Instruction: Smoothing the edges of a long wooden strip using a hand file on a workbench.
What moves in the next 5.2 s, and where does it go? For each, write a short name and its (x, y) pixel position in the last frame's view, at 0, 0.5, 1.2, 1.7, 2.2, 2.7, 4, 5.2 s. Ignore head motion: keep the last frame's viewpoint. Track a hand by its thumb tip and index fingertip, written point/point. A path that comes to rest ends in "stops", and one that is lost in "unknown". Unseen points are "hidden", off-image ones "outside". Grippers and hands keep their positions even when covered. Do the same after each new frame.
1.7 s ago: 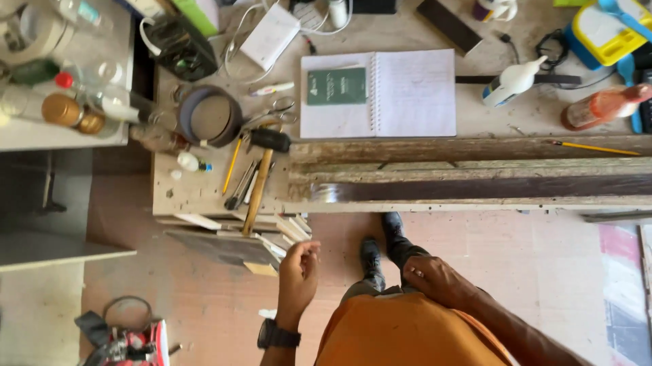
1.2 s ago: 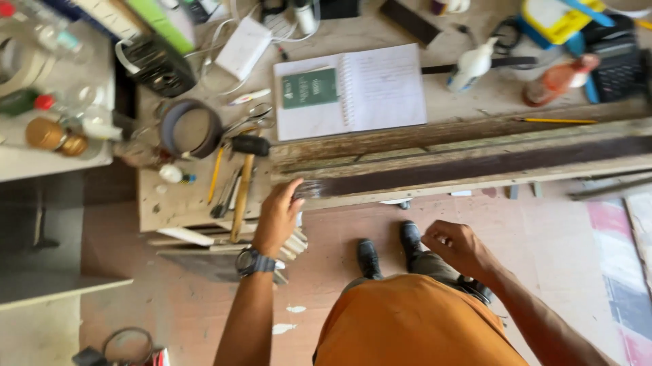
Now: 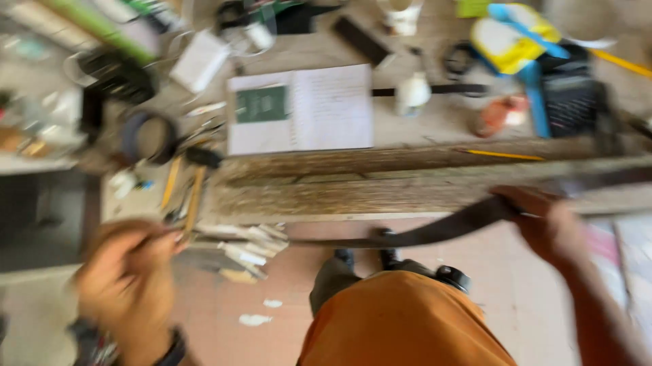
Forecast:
long dark brown strip: (479, 216) (429, 172) (448, 171) (435, 174) (432, 174) (435, 172) (409, 173) (382, 183)
left hand: (166, 245)/(166, 231) (213, 192)/(217, 160) (219, 187)/(229, 156) (215, 189)/(227, 161) (213, 188)/(227, 163) (213, 189)/(229, 163) (430, 175)/(426, 166) (513, 170)/(517, 159)

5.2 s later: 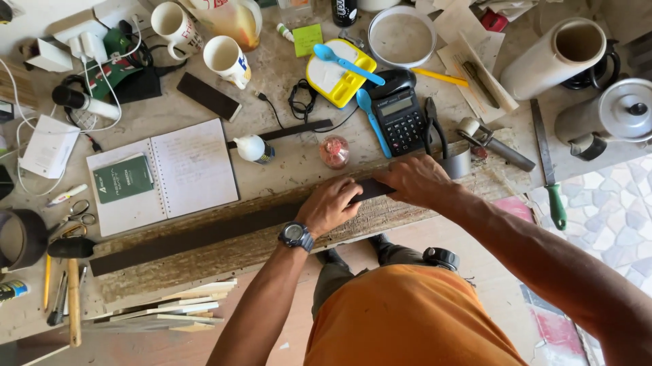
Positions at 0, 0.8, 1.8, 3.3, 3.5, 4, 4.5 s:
long dark brown strip: (290, 211) (308, 204) (341, 195) (296, 214) (266, 221) (232, 233) (241, 229)
left hand: (357, 202)/(357, 192) (393, 190)/(396, 178) (436, 176)/(441, 166) (282, 225)/(274, 218) (254, 232)/(243, 225) (135, 270)/(111, 259) (95, 295)/(83, 269)
right hand: (391, 195)/(380, 176) (455, 177)/(441, 146) (465, 174)/(449, 141) (325, 217)/(317, 206) (287, 226)/(262, 210) (240, 243)/(220, 214) (246, 240)/(228, 211)

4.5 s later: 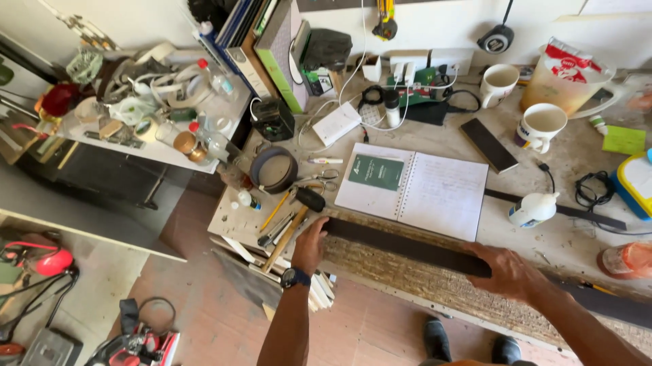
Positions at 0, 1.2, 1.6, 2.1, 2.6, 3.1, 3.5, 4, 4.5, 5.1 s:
long dark brown strip: (479, 266) (524, 290) (529, 299) (529, 300) (545, 286) (542, 291) (542, 291) (544, 289) (566, 296) (568, 295)
left hand: (315, 242)/(328, 217) (514, 295)/(530, 272) (512, 298)/(530, 282) (514, 299)/(535, 282) (531, 298)/(533, 284) (545, 303)/(545, 279) (548, 304)/(552, 282) stops
right hand: (471, 278)/(464, 243) (539, 307)/(524, 277) (542, 302)/(538, 299) (543, 306)/(537, 298) (562, 308)/(547, 290) (555, 309)/(544, 291) (553, 310)/(540, 291) (559, 310)/(544, 289) (648, 318)/outside outside

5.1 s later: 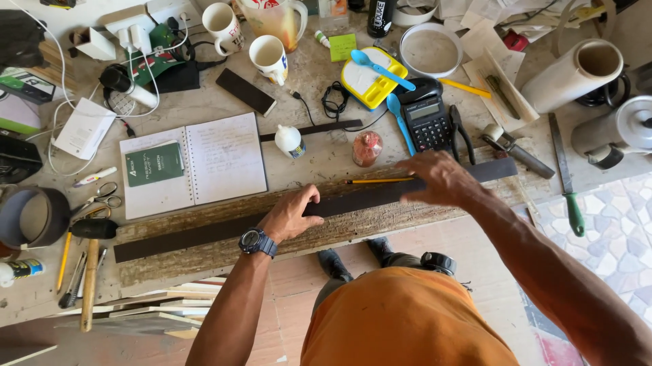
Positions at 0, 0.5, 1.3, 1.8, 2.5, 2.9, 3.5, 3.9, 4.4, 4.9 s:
long dark brown strip: (331, 206) (311, 208) (322, 212) (325, 211) (322, 211) (325, 206) (342, 200) (362, 196) stops
left hand: (321, 219)/(314, 203) (368, 208)/(368, 195) (413, 204)/(412, 186) (413, 203)/(412, 187) (414, 204)/(412, 188) (419, 197)/(411, 187) (431, 190)/(439, 176) (465, 183)/(472, 171) (486, 177)/(493, 165) (503, 172)/(513, 160)
right hand: (400, 195)/(397, 166) (409, 198)/(395, 175) (425, 199)/(409, 179) (421, 202)/(413, 181) (424, 200)/(411, 178) (419, 199)/(415, 174) (496, 177)/(493, 159) (501, 175)/(506, 172) (502, 174)/(508, 171) (518, 166)/(518, 169)

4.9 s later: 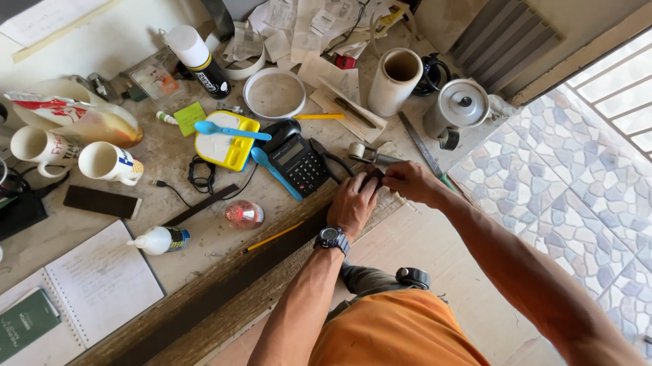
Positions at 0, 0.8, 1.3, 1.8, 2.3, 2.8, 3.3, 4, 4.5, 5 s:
long dark brown strip: (257, 266) (257, 262) (253, 267) (239, 282) (214, 300) (217, 296) (221, 296) (192, 314) stops
hand roller with white wheel: (377, 158) (377, 158) (377, 158) (377, 158) (377, 158) (377, 158) (377, 158) (396, 141) (373, 108) (488, 92)
left hand: (374, 190)/(377, 177) (375, 191)/(380, 182) (331, 227)/(339, 218) (196, 334)/(193, 327) outside outside outside/(136, 356) (195, 320)/(164, 325) (278, 237)/(260, 224) (368, 154)/(374, 145)
right hand: (385, 180)/(386, 182) (384, 181)/(389, 185) (382, 182)/(394, 169) (265, 288)/(249, 275) (221, 319)/(206, 311) (213, 325)/(199, 317) (273, 248)/(265, 238) (406, 153)/(404, 132) (375, 131)/(378, 127) (467, 120)/(461, 108)

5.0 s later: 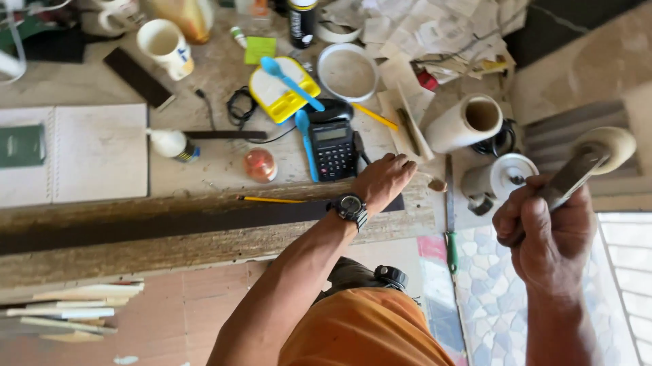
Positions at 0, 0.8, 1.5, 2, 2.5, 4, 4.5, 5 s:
hand roller with white wheel: (565, 181) (369, 207) (309, 219) (308, 206) (308, 210) (369, 203) (258, 221) (145, 246)
left hand: (400, 174)/(410, 169) (216, 244)/(194, 222) (223, 229)/(191, 221) (218, 233)/(187, 226) (224, 228)/(194, 220) (216, 226)/(191, 219) (206, 240)/(184, 226) (209, 280)/(201, 270)
right hand: (529, 196)/(529, 182) (363, 225)/(374, 204) (298, 234)/(309, 215) (317, 226)/(303, 209) (305, 229)/(315, 208) (374, 220)/(368, 200) (250, 255)/(271, 220) (144, 281)/(172, 244)

